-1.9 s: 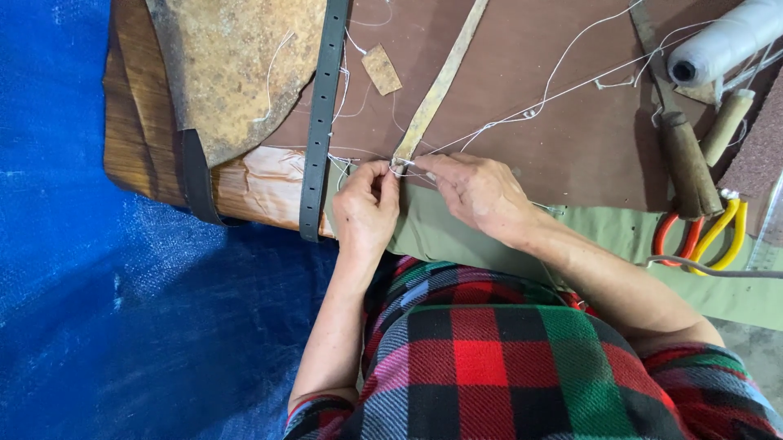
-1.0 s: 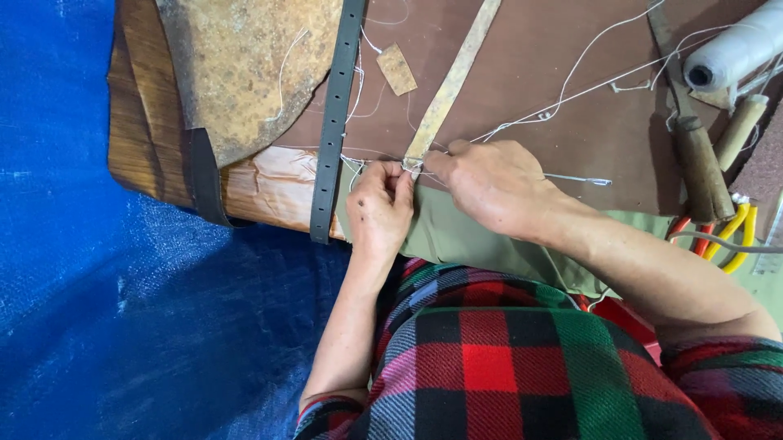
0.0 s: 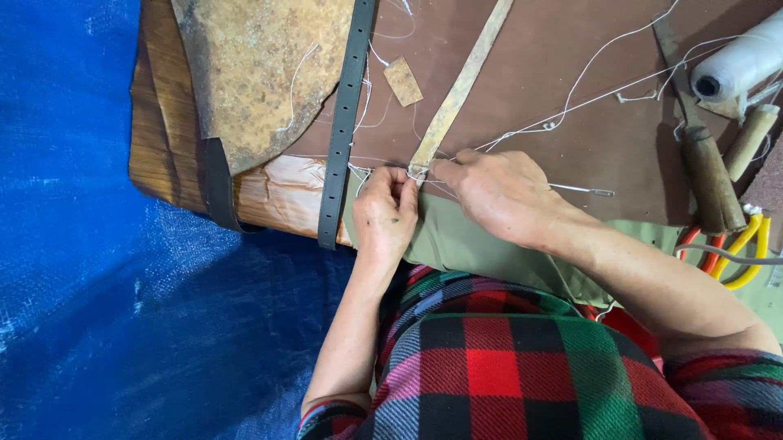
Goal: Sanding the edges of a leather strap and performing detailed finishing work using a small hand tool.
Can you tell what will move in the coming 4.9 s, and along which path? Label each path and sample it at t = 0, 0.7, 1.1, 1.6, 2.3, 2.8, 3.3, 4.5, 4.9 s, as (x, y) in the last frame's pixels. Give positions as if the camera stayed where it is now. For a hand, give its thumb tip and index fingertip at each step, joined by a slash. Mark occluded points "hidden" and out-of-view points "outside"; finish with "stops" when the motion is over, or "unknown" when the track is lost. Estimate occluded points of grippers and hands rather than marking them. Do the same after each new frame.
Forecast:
long tan leather strap: (464, 83) (444, 68) (449, 62) (445, 82) (451, 64) (452, 55) (456, 39) (444, 34) outside
long metal needle: (555, 186) (488, 152) (484, 163) (505, 166) hidden hidden (436, 199) (528, 187) (604, 146)
left hand: (411, 180)/(406, 181) (378, 178)/(374, 156) (405, 171)/(407, 174) (420, 167)/(421, 169) (427, 164)/(412, 145) (433, 140)/(415, 112) (434, 155)/(414, 120) (419, 179)/(393, 172) (423, 169)/(393, 162)
right hand: (454, 177)/(451, 187) (418, 176)/(420, 198) (414, 179)/(411, 188) (436, 169)/(434, 94) (366, 187)/(370, 219) (382, 200)/(381, 228) (401, 188)/(396, 207) (524, 199)/(518, 183) (630, 166)/(617, 146)

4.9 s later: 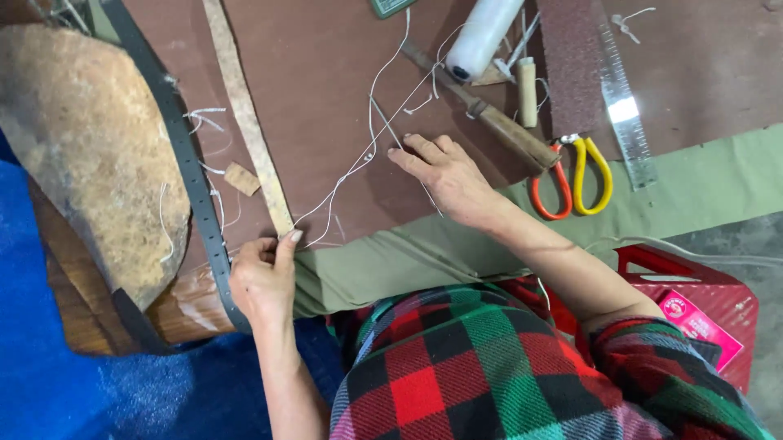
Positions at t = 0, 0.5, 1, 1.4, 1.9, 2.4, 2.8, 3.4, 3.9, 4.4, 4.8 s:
long tan leather strap: (240, 104) (252, 84) (249, 136) (261, 138) (281, 137) stops
long metal needle: (405, 154) (389, 150) stops
small awl with pale wooden handle: (527, 93) (511, 73) (476, 113) (352, 230) (338, 240) (338, 240) (336, 243) (334, 239) (307, 229) (324, 211) (301, 221)
left hand: (295, 238)/(272, 244) (264, 230)/(259, 246) (267, 235)/(259, 218) (269, 237)/(262, 222) (264, 238)/(262, 221) (276, 239)/(262, 225) (267, 239)/(260, 236) (267, 238)/(258, 236) (269, 238)/(263, 236) stops
right hand: (415, 163)/(399, 154) (498, 92)/(523, 70) (471, 121)/(482, 108) (344, 243)/(332, 220) (329, 252)/(316, 230) (333, 252)/(320, 233) (329, 255)/(318, 237) (326, 250)/(312, 230) (314, 240)/(302, 236) (321, 228)/(306, 216) (299, 231)/(309, 229)

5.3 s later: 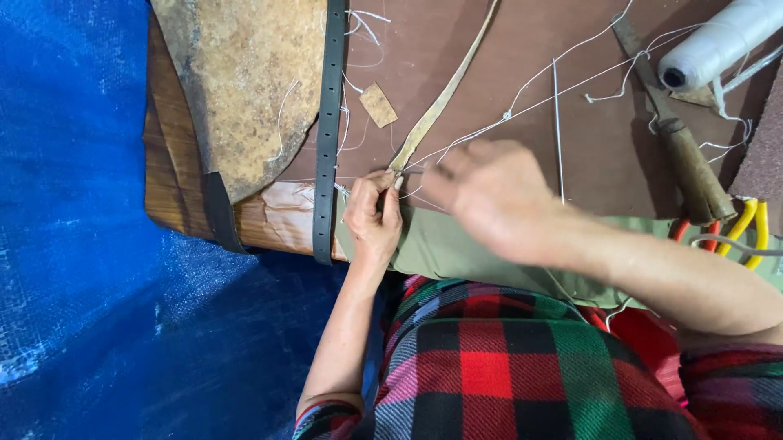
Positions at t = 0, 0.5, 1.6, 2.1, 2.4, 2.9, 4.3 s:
long tan leather strap: (458, 76) (456, 75) (500, 38) outside outside outside outside
small awl with pale wooden handle: (433, 178) (450, 162) (493, 193) (588, 158) (579, 150) (578, 146) (557, 152)
left hand: (394, 179)/(393, 182) (392, 181)/(392, 182) (415, 168)/(422, 165) (506, 107)/(513, 107) (511, 94)/(520, 92) (509, 94)/(516, 93) (495, 90)/(492, 79)
right hand: (447, 191)/(441, 184) (452, 174)/(452, 171) (489, 208)/(493, 206) (567, 169)/(571, 141) (562, 160)/(568, 132) (561, 150)/(569, 126) (557, 136)/(539, 134)

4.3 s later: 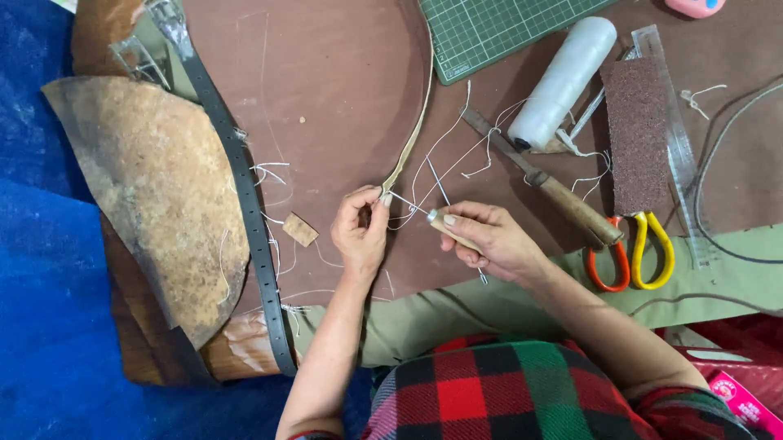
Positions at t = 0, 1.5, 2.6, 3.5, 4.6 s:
long tan leather strap: (429, 79) (431, 94) (420, 70) (411, 101) (440, 106)
small awl with pale wooden handle: (454, 231) (433, 209) (451, 223) (443, 223) (443, 210)
left hand: (385, 199)/(378, 193) (385, 198)/(384, 197) (372, 194)/(380, 183) (378, 212)/(374, 185) (384, 216)/(382, 194)
right hand: (447, 220)/(437, 219) (436, 230)/(439, 224) (444, 230)/(439, 208) (445, 232)/(436, 216) (443, 219)/(437, 201)

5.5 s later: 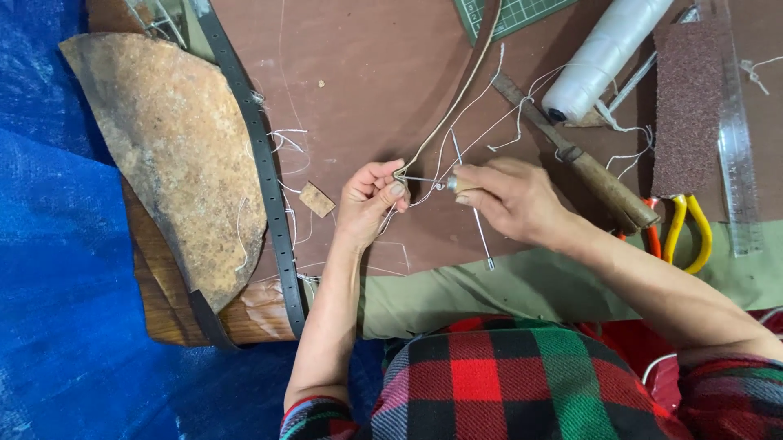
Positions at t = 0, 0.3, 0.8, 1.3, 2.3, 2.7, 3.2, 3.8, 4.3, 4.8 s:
long tan leather strap: (472, 71) (477, 70) (473, 70) (471, 78) (471, 78) (468, 82) (475, 75) (474, 88) (451, 116) (418, 127)
small awl with pale wooden handle: (460, 185) (466, 187) (467, 188) (463, 177) (475, 173) (473, 175) (469, 183) (487, 215) (496, 259) (479, 246)
left hand: (401, 186)/(400, 164) (401, 189)/(401, 166) (399, 190)/(399, 167) (400, 190)/(400, 169) (409, 193)/(408, 172) (408, 193)/(406, 172) (405, 188)/(404, 166) (389, 170)/(430, 194) (423, 196)/(434, 208) (401, 201)/(414, 214)
right hand: (462, 193)/(453, 175) (464, 190)/(457, 182) (466, 188)/(459, 185) (463, 181)/(460, 172) (467, 178)/(458, 168) (459, 184)/(455, 172) (457, 178)/(455, 182) (478, 208)/(473, 218) (490, 246)/(467, 246) (468, 261)/(473, 231)

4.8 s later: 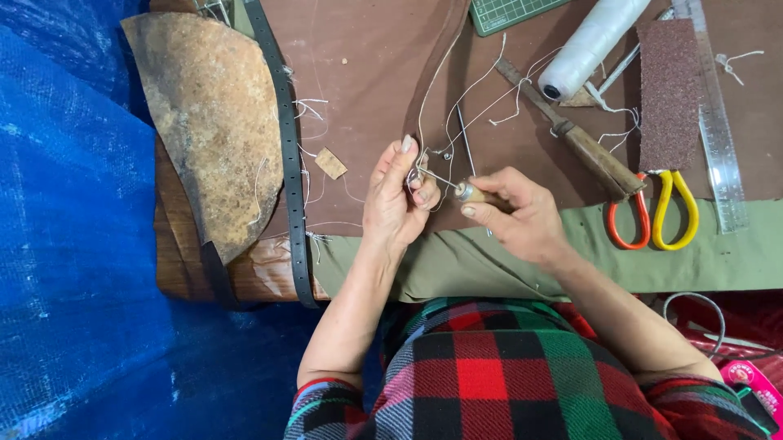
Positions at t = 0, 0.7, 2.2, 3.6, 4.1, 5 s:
long tan leather strap: (429, 71) (390, 62) (455, 81) (482, 90) (489, 94) (485, 100)
small awl with pale wooden handle: (478, 197) (480, 217) (475, 227) (476, 230) (459, 218) (469, 235)
left hand: (410, 141)/(421, 155) (403, 140)/(412, 156) (412, 206)/(411, 179) (408, 214)/(406, 189) (405, 216)/(406, 193) (403, 220)/(402, 199)
right hand: (468, 211)/(473, 183) (469, 198)/(466, 207) (468, 216)/(458, 218) (465, 222)/(456, 219) (459, 229)/(452, 212) (456, 221)/(452, 224)

